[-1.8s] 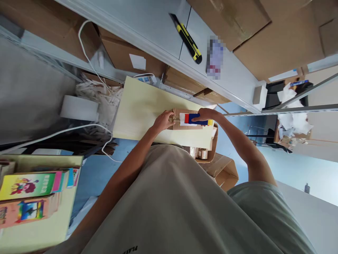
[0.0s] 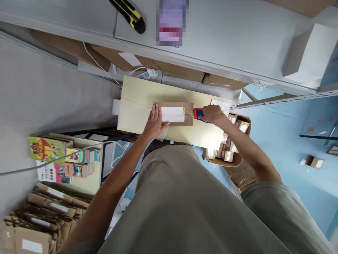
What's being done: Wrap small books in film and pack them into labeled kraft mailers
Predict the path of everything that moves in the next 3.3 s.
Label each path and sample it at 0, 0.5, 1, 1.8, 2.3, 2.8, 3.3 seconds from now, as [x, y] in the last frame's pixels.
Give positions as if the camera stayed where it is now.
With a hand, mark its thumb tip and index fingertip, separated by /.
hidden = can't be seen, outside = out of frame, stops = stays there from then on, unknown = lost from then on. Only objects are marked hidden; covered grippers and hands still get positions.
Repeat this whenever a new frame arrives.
small brown cardboard box: [173, 114] [172, 113] [171, 114] [166, 117] stops
orange and blue tape dispenser: [203, 115] [198, 107] [202, 108] [190, 143] [183, 163] [188, 169] [197, 169]
left hand: [170, 123]/[161, 107] [162, 113]/[150, 102] [157, 110]/[154, 113] [157, 136]/[155, 130] [171, 165]/[172, 156] [171, 178]/[176, 173] [184, 179]/[186, 171]
right hand: [197, 118]/[203, 115] [186, 110]/[194, 116] [199, 104]/[198, 112] [187, 146]/[191, 146] [180, 169]/[187, 158] [185, 177]/[191, 163] [194, 178]/[198, 163]

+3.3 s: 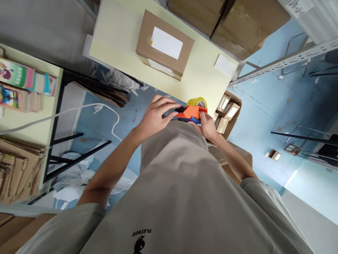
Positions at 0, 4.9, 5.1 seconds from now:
small brown cardboard box: [165, 45] [178, 69] [181, 68]
orange and blue tape dispenser: [193, 111] [181, 93] [182, 97]
left hand: [178, 113]/[181, 107] [195, 66]/[181, 48] [200, 75]/[191, 51]
right hand: [186, 124]/[192, 114] [182, 98]/[177, 97] [181, 100]/[176, 97]

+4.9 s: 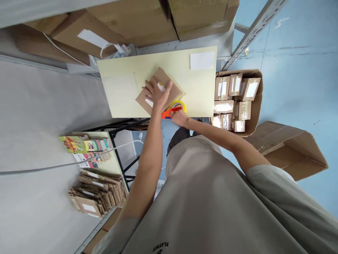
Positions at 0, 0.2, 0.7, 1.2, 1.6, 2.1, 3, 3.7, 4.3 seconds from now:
small brown cardboard box: [160, 94] [161, 92] [159, 92] [155, 94] [155, 92] [154, 92] [133, 97] [145, 94] [139, 87]
orange and blue tape dispenser: [174, 110] [177, 112] [207, 95] [184, 105] [193, 105] [193, 89] outside outside outside
left hand: [171, 83]/[153, 76] [180, 86]/[161, 72] [177, 92]/[160, 73] [176, 103]/[175, 88] [173, 106]/[177, 98] [179, 105]/[178, 93] [146, 0]/outside [137, 72]/[138, 75] [132, 78]/[137, 89]
right hand: [174, 116]/[172, 115] [174, 118]/[172, 115] [202, 102]/[206, 98] [184, 112]/[182, 107] [192, 113]/[193, 106] [188, 97]/[193, 90] outside [176, 76]/[180, 87] [174, 87]/[174, 99]

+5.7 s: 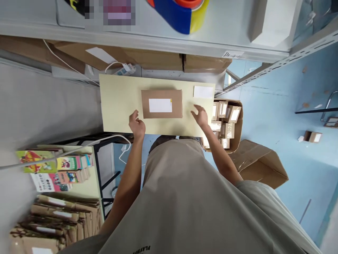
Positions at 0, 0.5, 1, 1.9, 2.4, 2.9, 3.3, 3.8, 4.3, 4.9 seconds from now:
white adhesive label: [203, 92] [203, 92] [200, 92] [201, 93] [202, 94] [204, 93] [201, 93] [204, 91] [218, 91] [216, 92]
left hand: [142, 119]/[139, 110] [190, 102]/[192, 95] [191, 100]/[191, 93] [194, 97]/[195, 90] [195, 97]/[196, 90] [198, 96]/[199, 88] [194, 92]/[194, 87] [203, 88]/[206, 91] [212, 98]/[210, 88] [211, 98]/[210, 89]
right hand: [192, 111]/[193, 105] [205, 99]/[202, 95] [207, 100]/[202, 98] [208, 94]/[209, 93] [210, 91]/[210, 94] [210, 94]/[209, 95] [206, 95]/[207, 93] [207, 87]/[207, 88] [225, 82]/[222, 88] [225, 87]/[222, 92]

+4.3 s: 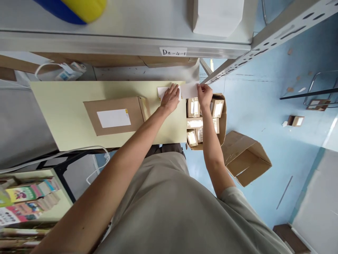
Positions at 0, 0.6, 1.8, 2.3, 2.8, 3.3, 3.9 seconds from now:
white adhesive label: [190, 90] [189, 91] [201, 104] [179, 114] [100, 134] outside outside
left hand: [184, 99]/[182, 87] [184, 100]/[182, 88] [185, 98]/[183, 88] [159, 127]/[164, 131] [83, 123]/[87, 130] outside/[2, 164] outside
right hand: [196, 80]/[195, 86] [198, 84]/[196, 90] [212, 101]/[207, 108] [195, 108]/[190, 113] [105, 151]/[127, 149] outside/[31, 157] outside/[28, 155]

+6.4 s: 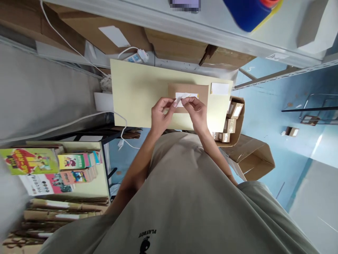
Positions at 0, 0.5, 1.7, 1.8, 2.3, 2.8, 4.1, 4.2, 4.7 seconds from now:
white adhesive label: [178, 102] [187, 103] [184, 101] stops
left hand: [178, 102]/[174, 103] [178, 102]/[175, 104] [177, 97]/[174, 101] [178, 95]/[174, 101] [175, 94]/[172, 101] [176, 94]/[172, 101] [174, 97]/[175, 101] stops
right hand: [183, 99]/[183, 102] [199, 105]/[197, 107] [197, 97]/[196, 103] [198, 97]/[195, 103] [198, 97]/[195, 102] [198, 98]/[195, 101] [196, 101]/[197, 99] [197, 96]/[198, 95] [189, 96]/[189, 98]

